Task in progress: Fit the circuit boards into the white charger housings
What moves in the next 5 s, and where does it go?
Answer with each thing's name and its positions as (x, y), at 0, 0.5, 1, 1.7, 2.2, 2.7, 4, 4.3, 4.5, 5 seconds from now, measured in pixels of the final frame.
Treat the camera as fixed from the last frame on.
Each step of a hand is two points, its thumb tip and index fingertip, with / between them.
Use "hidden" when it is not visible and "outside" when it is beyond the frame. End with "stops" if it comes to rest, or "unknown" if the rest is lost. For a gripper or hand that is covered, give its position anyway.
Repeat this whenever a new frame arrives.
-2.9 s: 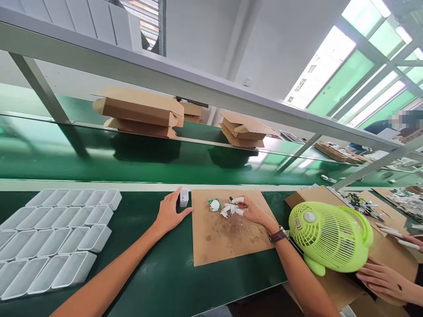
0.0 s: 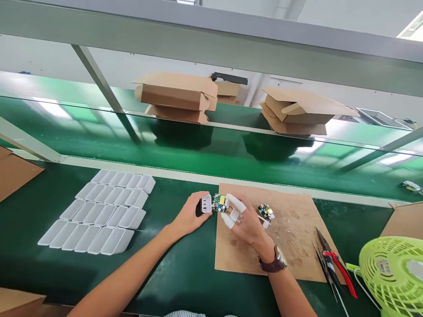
white charger housing: (206, 204) (207, 208) (208, 209) (211, 209) (209, 209) (210, 210) (208, 211) (205, 200) (210, 193) (209, 195)
circuit board with white plug cap: (220, 203) (217, 209) (216, 208) (212, 212) (206, 206) (206, 208) (214, 204) (203, 197) (210, 190) (210, 192)
circuit board with white plug cap: hidden hidden hidden (373, 182) (373, 182) (373, 182) (373, 182) (373, 182) (373, 182) (354, 177)
left hand: (208, 210)/(209, 192) (209, 213)/(210, 191) (210, 214)/(211, 192) (206, 218)/(213, 194) (201, 211)/(197, 187) (207, 223)/(193, 188) (208, 218)/(202, 199) (210, 205)/(202, 188) (214, 196)/(204, 176) (212, 197)/(201, 179)
right hand: (227, 211)/(226, 193) (224, 218)/(221, 199) (223, 217)/(217, 198) (220, 218)/(215, 201) (215, 215)/(208, 204) (214, 217)/(205, 210) (214, 210)/(209, 207) (233, 201)/(232, 189) (285, 171)/(287, 162) (325, 170)/(333, 169)

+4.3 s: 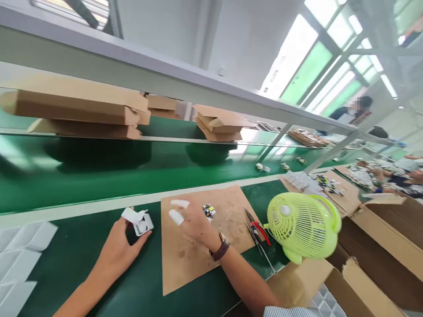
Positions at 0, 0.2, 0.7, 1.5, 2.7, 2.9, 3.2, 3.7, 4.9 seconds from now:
white charger housing: (143, 225) (148, 214) stops
circuit board with white plug cap: (139, 221) (149, 210) stops
circuit board with white plug cap: (262, 167) (262, 167) (256, 166) (215, 156) (181, 217) (177, 219) (170, 241) (171, 232) (134, 247)
left hand: (148, 228)/(138, 212) (153, 216)/(140, 198) (152, 218)/(138, 201) (155, 215)/(139, 200) outside (15, 249)/(13, 249) (16, 278)/outside (34, 239)/(27, 244) (140, 254)/(135, 226)
right hand: (170, 212)/(168, 202) (215, 172)/(216, 165) (243, 165)/(247, 163) (212, 160)/(214, 157) (194, 216)/(183, 214) (189, 218)/(180, 218) (184, 226)/(175, 230) (187, 233)/(176, 217) (160, 250)/(145, 236)

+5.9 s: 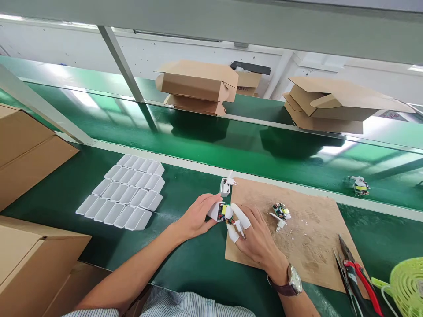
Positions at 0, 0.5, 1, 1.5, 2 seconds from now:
left hand: (217, 216)/(222, 198) (223, 225)/(227, 199) (220, 223)/(225, 198) (218, 217)/(221, 196) (218, 217)/(223, 198)

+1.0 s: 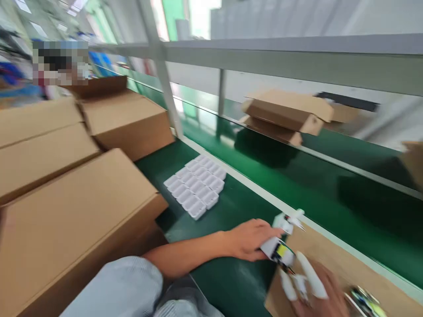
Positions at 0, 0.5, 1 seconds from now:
left hand: (270, 259)/(285, 235) (270, 251)/(286, 231) (270, 251)/(286, 234)
right hand: (287, 271)/(293, 250) (297, 275)/(296, 250) (297, 275)/(295, 249)

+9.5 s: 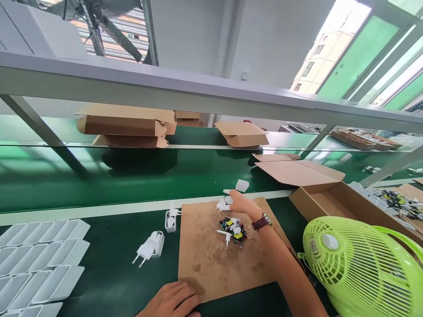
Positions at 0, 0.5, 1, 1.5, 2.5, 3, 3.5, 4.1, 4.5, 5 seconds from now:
circuit board with white plug cap: (148, 249) (148, 249) (148, 249) (153, 244) (146, 258) (157, 256) (156, 249) (152, 255) stops
white charger housing: (157, 244) (157, 244) (157, 244) (159, 245) (152, 260) (148, 259) (142, 253) (142, 257) (141, 258) (146, 259)
circuit board with white plug cap: (225, 203) (243, 213) (244, 220) stops
left hand: (198, 311)/(204, 299) (194, 306)/(201, 301) (138, 260)/(120, 236) (149, 255)/(152, 230) (154, 268)/(150, 231) (154, 265)/(153, 241) (151, 261)/(142, 235) (153, 265)/(146, 239) (153, 266)/(147, 239) (155, 267)/(152, 239)
right hand: (227, 205)/(225, 198) (249, 213)/(247, 213) (177, 251)/(170, 227) (168, 250)/(157, 233) (164, 262)/(150, 252) (164, 265)/(154, 250) (168, 260)/(158, 244) (164, 265)/(152, 248) (165, 266)/(155, 245) (162, 266)/(151, 246)

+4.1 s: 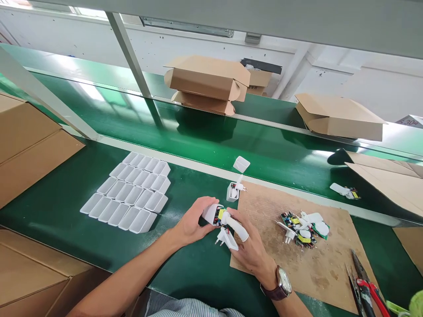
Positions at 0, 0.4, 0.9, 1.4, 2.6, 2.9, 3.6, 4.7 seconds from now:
circuit board with white plug cap: (221, 217) (222, 216) (221, 218) (219, 213) (221, 215) (221, 212) (219, 208) (222, 210)
white charger housing: (211, 213) (211, 214) (214, 216) (223, 216) (223, 219) (223, 217) (222, 214) (225, 226)
circuit board with white plug cap: (346, 191) (346, 191) (346, 191) (346, 191) (301, 178) (293, 176) (275, 209) (275, 209)
left hand: (218, 223)/(217, 200) (218, 224)/(217, 201) (218, 225)/(220, 202) (216, 221)/(215, 193) (214, 219)/(214, 196) (214, 217)/(215, 198) (212, 210)/(213, 193) (226, 237)/(218, 212)
right hand: (228, 229)/(227, 213) (229, 230)/(226, 210) (226, 228)/(224, 210) (232, 225)/(222, 213) (294, 180)/(293, 167) (297, 183)/(293, 179) (229, 234)/(223, 217) (232, 222)/(220, 217)

